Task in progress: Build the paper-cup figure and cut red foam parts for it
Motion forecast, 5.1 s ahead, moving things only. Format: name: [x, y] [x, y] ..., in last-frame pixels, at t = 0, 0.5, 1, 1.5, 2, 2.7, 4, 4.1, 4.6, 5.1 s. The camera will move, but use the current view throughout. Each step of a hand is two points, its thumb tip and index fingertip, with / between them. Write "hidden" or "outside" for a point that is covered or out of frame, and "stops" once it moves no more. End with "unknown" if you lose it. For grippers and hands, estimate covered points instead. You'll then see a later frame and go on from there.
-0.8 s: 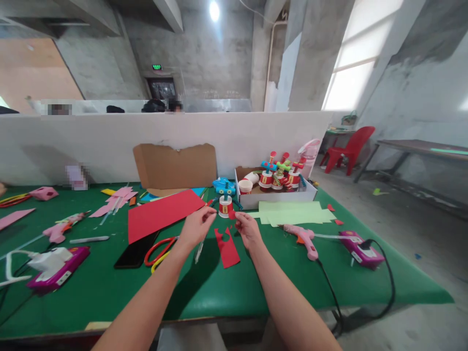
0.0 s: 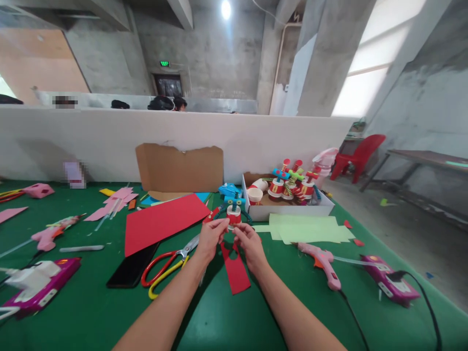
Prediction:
scissors with red and yellow handles: [174, 261] [174, 261] [174, 261] [180, 258] [186, 239] [223, 242] stops
small red foam circle: [232, 221] [235, 228] [238, 223] [238, 227] [240, 224] [246, 220] [245, 225] stops
left hand: [232, 218]/[229, 228] [237, 225]/[234, 228] [228, 222]/[226, 228] [166, 270]/[176, 256] [193, 248]/[190, 231] [220, 246]/[227, 232] [223, 248]/[231, 239] stops
right hand: [234, 227]/[235, 227] [234, 229]/[236, 234] [238, 225]/[242, 227] [236, 227]/[239, 229] [240, 224]/[240, 225] [247, 220]/[247, 222] [244, 222]/[244, 223] stops

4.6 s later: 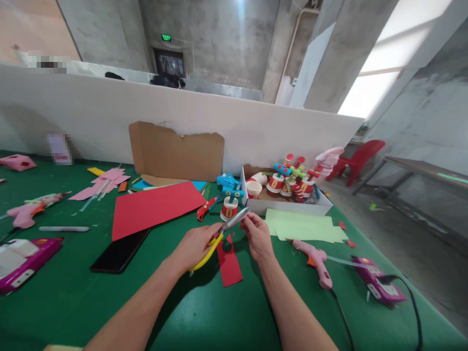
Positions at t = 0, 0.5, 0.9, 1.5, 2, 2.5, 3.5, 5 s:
scissors with red and yellow handles: [219, 237] [219, 236] [218, 235] [217, 235] [217, 235] [215, 234] [160, 253] [153, 255]
small red foam circle: [242, 218] [242, 219] [242, 218] [242, 218] [242, 217] [243, 218] [245, 214] [222, 207]
left hand: [217, 239]/[227, 229] [217, 239]/[226, 230] [217, 239]/[226, 230] [217, 238]/[226, 231] [214, 239]/[224, 231] [212, 237]/[222, 228] [162, 247]/[162, 242] [220, 205]/[218, 209]
right hand: [243, 215]/[242, 216] [243, 215]/[242, 216] [242, 215]/[242, 216] [242, 215]/[242, 216] [242, 216]/[242, 216] [243, 214]/[243, 215] [249, 214]/[248, 214] [319, 239]/[320, 245]

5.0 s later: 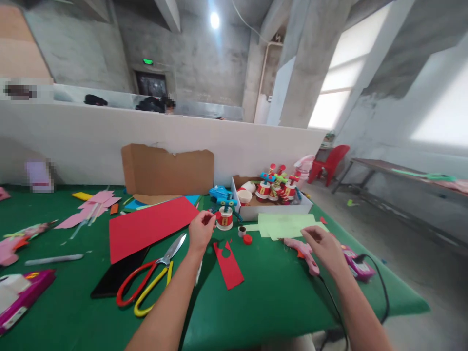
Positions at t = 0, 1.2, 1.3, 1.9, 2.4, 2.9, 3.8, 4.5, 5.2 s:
pink hot glue gun: [302, 252] [266, 190] [258, 186] [248, 184] [249, 184] [249, 184] [249, 184] [250, 182] [260, 182]
right hand: [301, 232]/[303, 237] [261, 193]/[265, 202] [253, 189]/[258, 197] [244, 187]/[254, 196] [243, 187]/[253, 195] [244, 188]/[253, 195] [246, 188]/[253, 194] [245, 186]/[252, 193] [257, 180]/[255, 187]

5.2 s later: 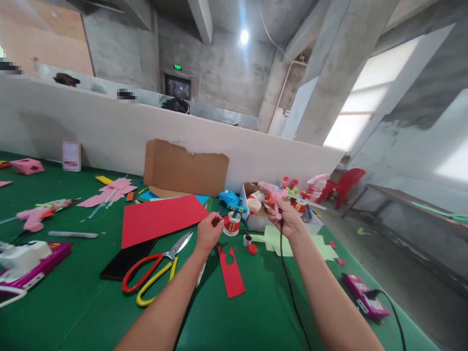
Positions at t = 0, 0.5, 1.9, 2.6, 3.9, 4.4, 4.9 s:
small red foam circle: [226, 220] [225, 220] [224, 219] [229, 189] [238, 197] stops
pink hot glue gun: [274, 194] [296, 178] [309, 268] stops
left hand: [223, 219]/[222, 223] [223, 219]/[221, 223] [223, 218]/[220, 221] [227, 190]/[223, 192] [236, 196]/[235, 197] stops
right hand: [272, 192]/[268, 198] [294, 176]/[286, 182] [246, 201]/[250, 195] [235, 203]/[238, 199] [235, 206]/[235, 204] stops

